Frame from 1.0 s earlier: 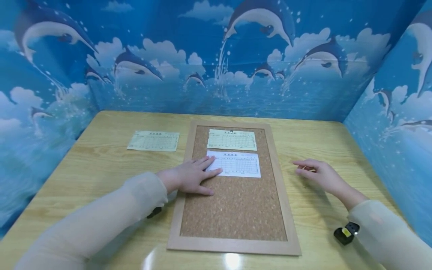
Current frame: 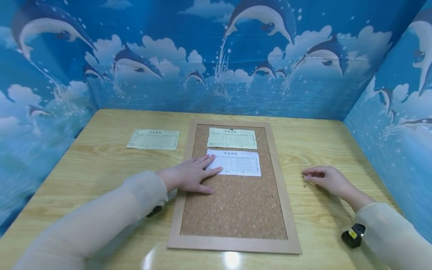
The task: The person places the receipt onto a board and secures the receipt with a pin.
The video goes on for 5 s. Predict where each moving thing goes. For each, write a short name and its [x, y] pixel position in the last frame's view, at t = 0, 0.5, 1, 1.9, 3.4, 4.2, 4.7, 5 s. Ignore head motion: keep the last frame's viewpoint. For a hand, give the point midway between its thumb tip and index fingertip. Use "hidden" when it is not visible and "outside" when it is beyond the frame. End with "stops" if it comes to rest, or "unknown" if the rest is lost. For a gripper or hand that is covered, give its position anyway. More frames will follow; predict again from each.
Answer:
small metal thumbtack: [303, 176] [302, 176] [303, 177] [301, 171] [285, 164] [276, 159] [273, 157] [270, 156]
right hand: [302, 175] [301, 177] [302, 177] [300, 171] [285, 163] [277, 159] [273, 157] [270, 156]

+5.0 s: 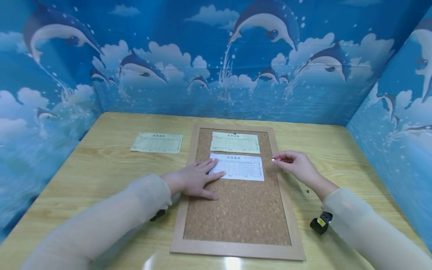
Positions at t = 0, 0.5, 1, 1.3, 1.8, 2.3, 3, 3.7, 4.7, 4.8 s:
small metal thumbtack: [273, 160] [268, 158] [262, 157] [260, 155] [254, 154] [251, 154] [246, 153] [240, 153] [236, 153] [236, 152]
right hand: [273, 160] [267, 158] [262, 157] [259, 156] [254, 155] [251, 155] [245, 154] [239, 153] [235, 151] [235, 151]

